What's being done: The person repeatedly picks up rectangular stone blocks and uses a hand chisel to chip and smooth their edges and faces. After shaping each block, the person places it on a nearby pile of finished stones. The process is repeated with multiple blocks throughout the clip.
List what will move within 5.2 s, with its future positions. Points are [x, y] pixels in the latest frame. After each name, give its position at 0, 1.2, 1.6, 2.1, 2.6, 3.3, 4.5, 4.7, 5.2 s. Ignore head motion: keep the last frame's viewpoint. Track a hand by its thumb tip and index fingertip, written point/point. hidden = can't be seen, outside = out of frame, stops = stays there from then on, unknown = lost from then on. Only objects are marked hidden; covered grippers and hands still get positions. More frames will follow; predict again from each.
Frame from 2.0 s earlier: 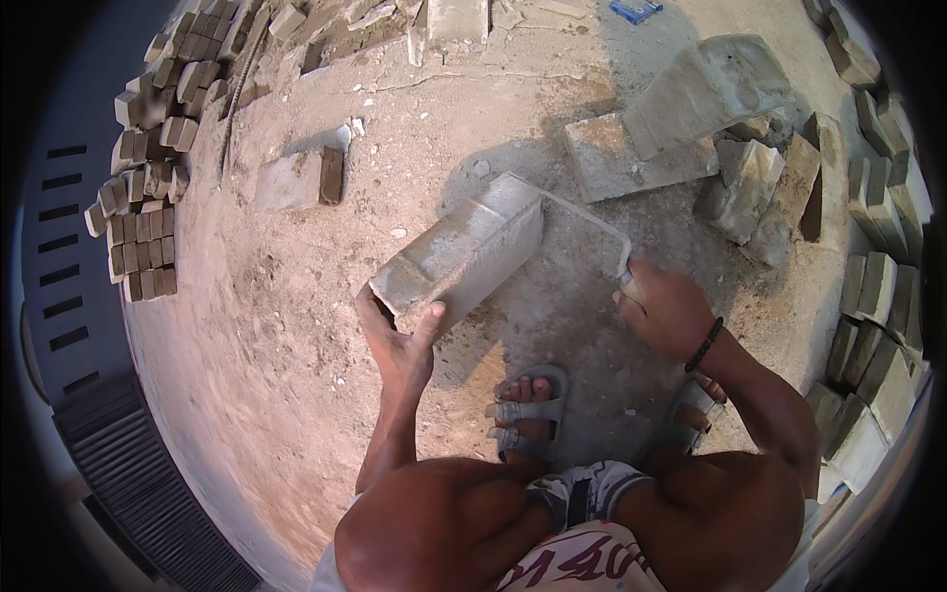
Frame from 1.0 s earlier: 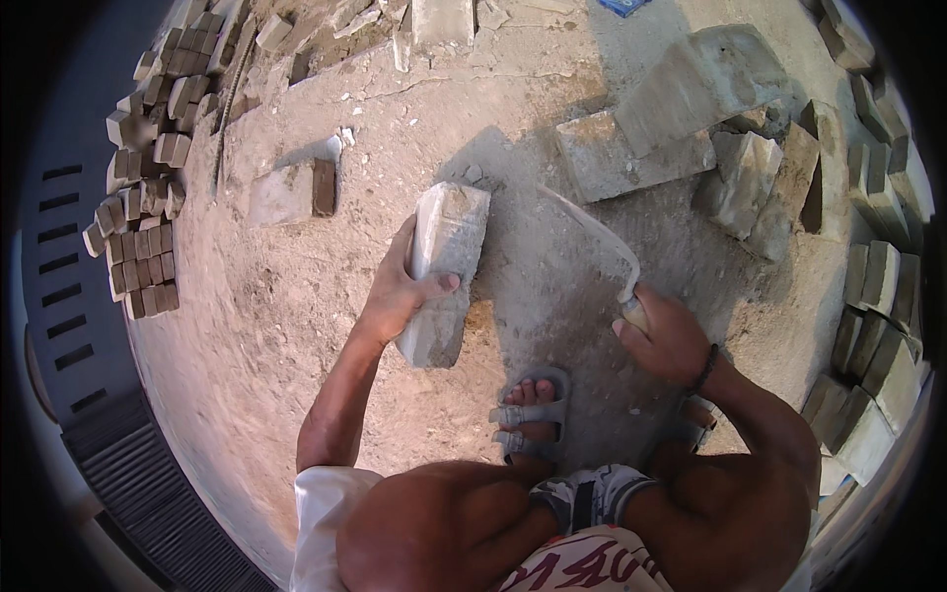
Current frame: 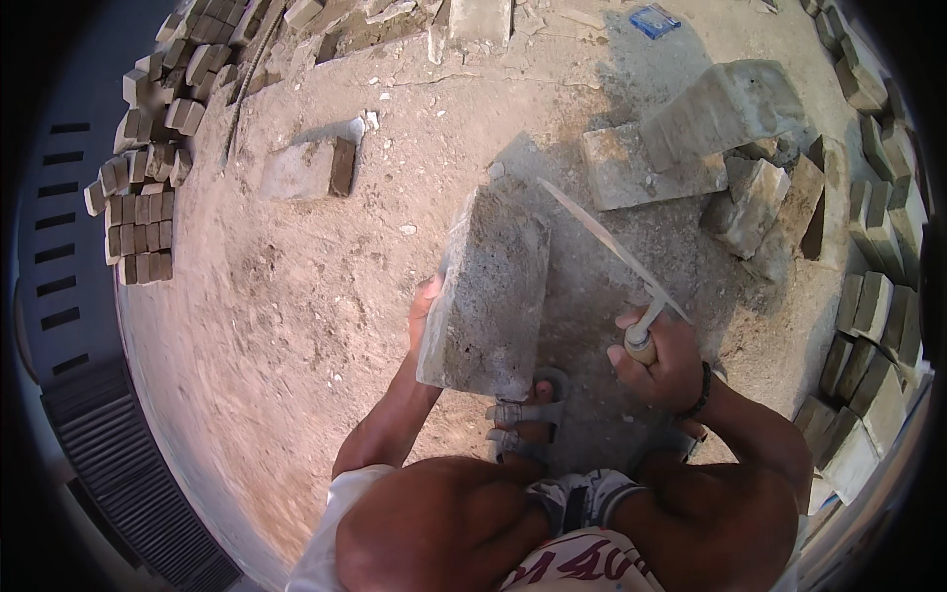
steel trowel with wooden handle: [624, 260] [721, 373] [724, 396] [736, 330] [732, 167] [697, 125] [684, 155] [695, 100] [719, 111]
pale gray rectangular stone block: [488, 293] hidden [896, 408] stops
mottled gray-tan rectangular stone block: [719, 111] [719, 111] [719, 111] [722, 104] [629, 150] [616, 167] [621, 174] [628, 171] [639, 177]
right hand: [614, 358]/[616, 322] [689, 422]/[696, 402] [698, 424]/[710, 401] [710, 397]/[714, 376] [722, 257]/[735, 239] [729, 239]/[741, 215] [717, 251]/[731, 227] [727, 235]/[744, 216] [732, 219]/[746, 198]

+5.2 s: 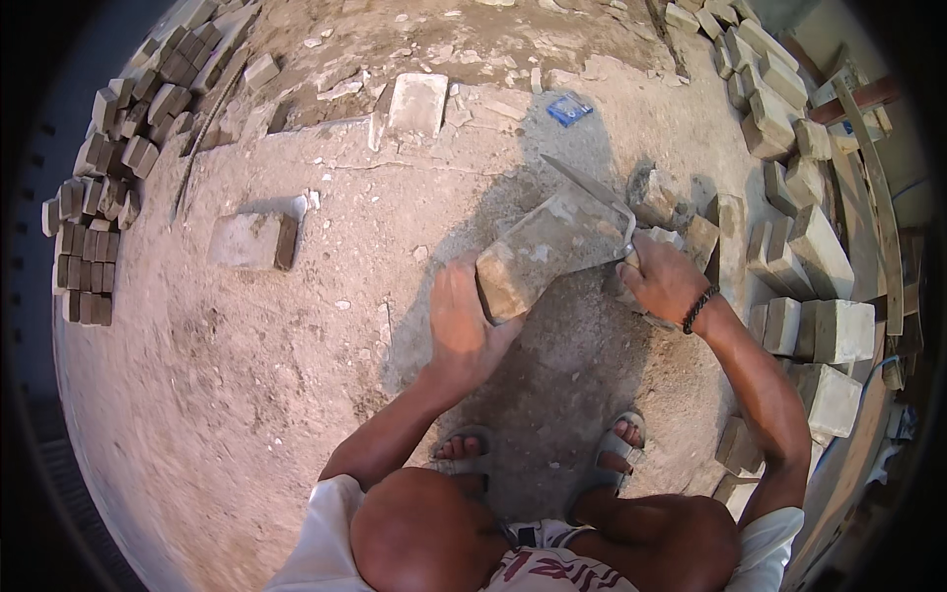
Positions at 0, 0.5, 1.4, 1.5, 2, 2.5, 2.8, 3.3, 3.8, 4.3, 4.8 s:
steel trowel with wooden handle: [601, 195] [571, 247] [613, 239] [583, 250] [527, 294] [627, 213] [580, 219] [577, 256] [597, 263] [482, 318] [455, 303]
mottled gray-tan rectangular stone block: [530, 259] [522, 265] [528, 253] [501, 259] [482, 264] [457, 271] [461, 271] [473, 276] [409, 299] [392, 335] [372, 361]
left hand: [511, 310]/[475, 251] [520, 311]/[482, 252] [530, 302]/[493, 245] [506, 304]/[468, 246] [463, 329]/[414, 286] [441, 332]/[408, 281] [449, 327]/[419, 271] [511, 239]/[486, 199] [417, 330]/[426, 264] [381, 384]/[369, 329] [370, 412]/[329, 368]
right hand: [612, 284]/[626, 264] [606, 335]/[619, 315] [626, 326]/[640, 313] [606, 334]/[622, 313] [583, 346]/[598, 329] [626, 318]/[635, 299] [593, 324]/[606, 303] [587, 321]/[598, 311] [597, 348]/[600, 330] [491, 391]/[500, 376] [480, 367]/[491, 354]

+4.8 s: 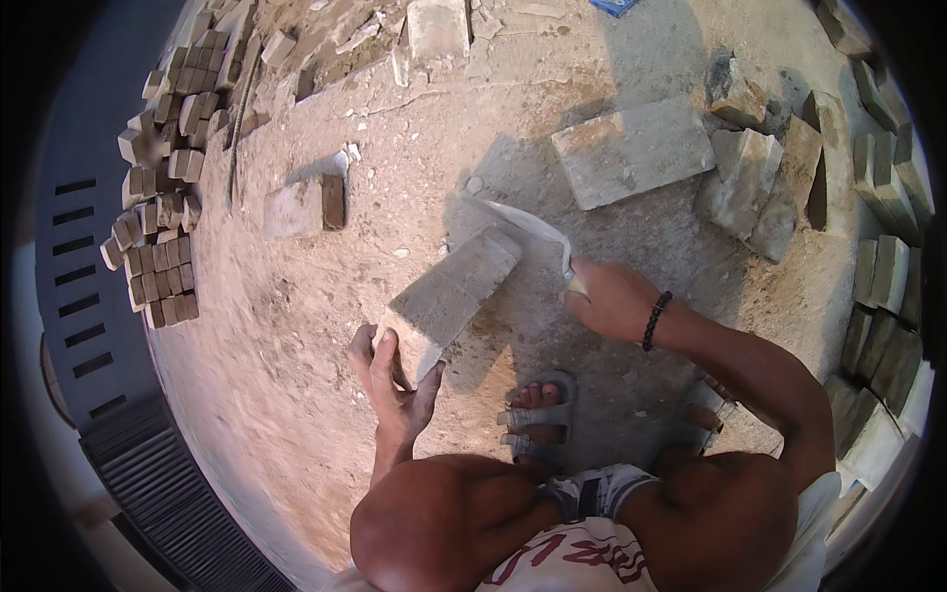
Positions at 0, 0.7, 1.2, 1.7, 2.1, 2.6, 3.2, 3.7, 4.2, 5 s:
steel trowel with wooden handle: [536, 229] [513, 265] [509, 227] [502, 281] [502, 272] [503, 283] [579, 240] [617, 209] [679, 152] [767, 142]
mottled gray-tan rectangular stone block: [448, 300] [435, 319] [431, 342] [435, 344] [434, 346] [435, 345] [454, 314] [585, 163] [568, 188] [600, 229]
left hand: [443, 359]/[388, 321] [437, 372]/[360, 336] [423, 387]/[376, 368] [426, 384]/[380, 365] [427, 386]/[381, 365] [362, 368]/[414, 363] [407, 356]/[363, 305] [522, 189]/[439, 133] [500, 200]/[472, 183] [586, 296]/[511, 220]
right hand: [566, 305]/[581, 287] [563, 338]/[577, 320] [544, 349]/[551, 329] [524, 344]/[532, 332] [527, 336]/[531, 319] [528, 350]/[532, 336] [588, 327]/[592, 319] [661, 307]/[673, 276] [678, 241]/[695, 225] [751, 285]/[763, 244]

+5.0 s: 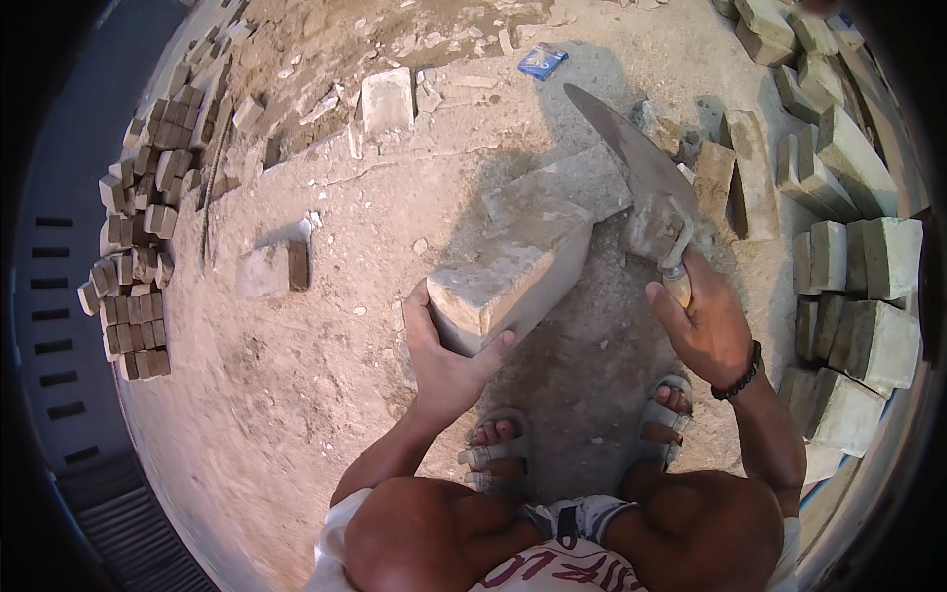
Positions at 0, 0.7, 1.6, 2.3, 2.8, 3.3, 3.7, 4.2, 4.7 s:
steel trowel with wooden handle: [651, 170] [617, 234] [618, 235] [703, 355] [707, 378] [699, 353] [689, 355] [642, 327] [640, 211]
mottled gray-tan rectangular stone block: [511, 274] [539, 303] [547, 302] [736, 194] [864, 145] stops
brown-stained rectangular stone block: [559, 186] [559, 186] [559, 186] [559, 186] [559, 186] [559, 186] [556, 201] [554, 191] [512, 216]
left hand: [509, 333]/[441, 277] [534, 364]/[487, 303] [528, 363]/[488, 298] [728, 150]/[679, 90] [855, 122]/[838, 94] [675, 151]/[662, 101] [517, 257]/[518, 169] [524, 242]/[505, 164] [524, 265]/[498, 154]
right hand: [654, 295]/[663, 259] [647, 315]/[661, 296] [631, 311]/[645, 297] [689, 422]/[693, 412] [689, 434]/[692, 420] [690, 422]/[691, 407] [679, 426]/[680, 403] [640, 404]/[647, 376] [621, 333]/[626, 299]

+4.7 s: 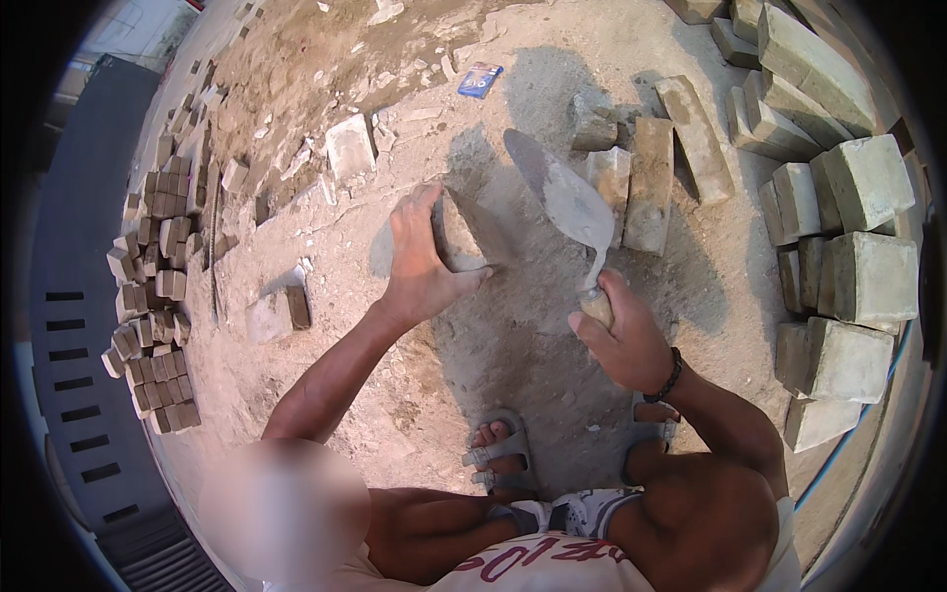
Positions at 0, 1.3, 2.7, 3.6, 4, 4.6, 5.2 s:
steel trowel with wooden handle: [574, 204] [526, 193] [430, 165] [496, 214] [502, 197] [460, 163] [408, 196]
brown-stained rectangular stone block: [466, 232] [442, 226] [409, 239] [418, 239] [415, 239] [387, 223] [377, 204]
left hand: [479, 274]/[433, 183] [437, 263]/[401, 207] [414, 279]/[356, 245] [420, 279]/[361, 243] [422, 279]/[364, 243] [397, 227]/[347, 230] [359, 197]/[328, 212]
right hand: [573, 322]/[580, 289] [514, 312]/[524, 292] [465, 263]/[470, 241] [504, 267]/[515, 262] [510, 266]/[521, 253] [472, 249]/[482, 225] [447, 258]/[458, 242]

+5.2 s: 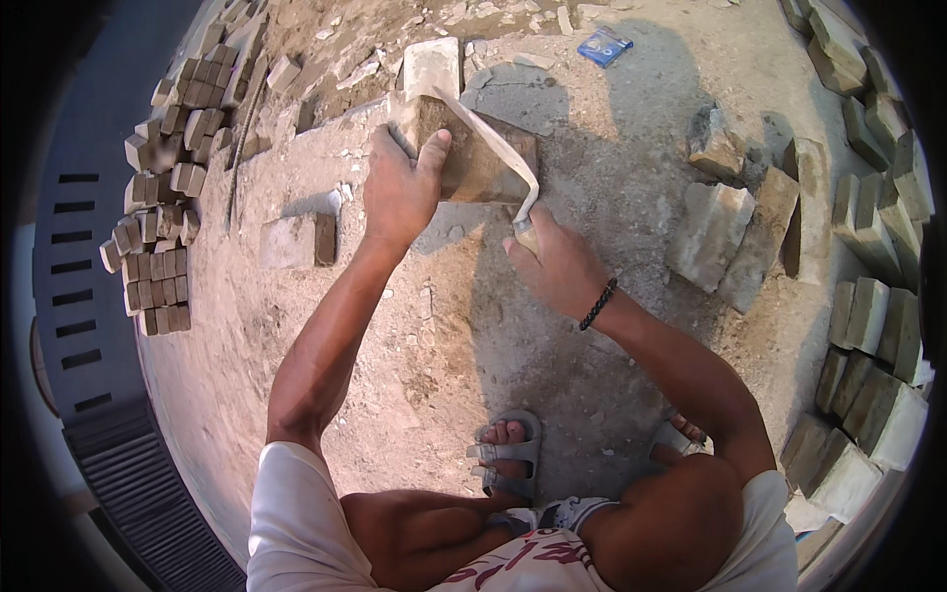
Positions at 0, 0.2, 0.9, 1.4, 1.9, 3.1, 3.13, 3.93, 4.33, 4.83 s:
steel trowel with wooden handle: [500, 148] [561, 150] [554, 150] [543, 128] [603, 157] [547, 151] [538, 149] [547, 171] [533, 143] [562, 134]
brown-stained rectangular stone block: [471, 151] [471, 149] [468, 153] [503, 137] [527, 153] [494, 181] [493, 181] [478, 171] [480, 174] [489, 174]
left hand: [444, 133]/[396, 139] [445, 130]/[389, 126] [435, 124]/[399, 116] [491, 100]/[449, 72] [539, 128]/[478, 88] [450, 154]/[420, 151] [450, 153]/[421, 150] [436, 149]/[409, 149] [444, 142]/[417, 146] [451, 153]/[420, 153]
right hand: [528, 236]/[542, 219] [543, 220]/[557, 209] [544, 221]/[555, 209] [536, 231]/[545, 212] [574, 246]/[579, 241] [553, 241]/[555, 239] [551, 241]/[554, 236] [550, 241]/[552, 229] [562, 244]/[563, 219] [563, 246]/[569, 233]

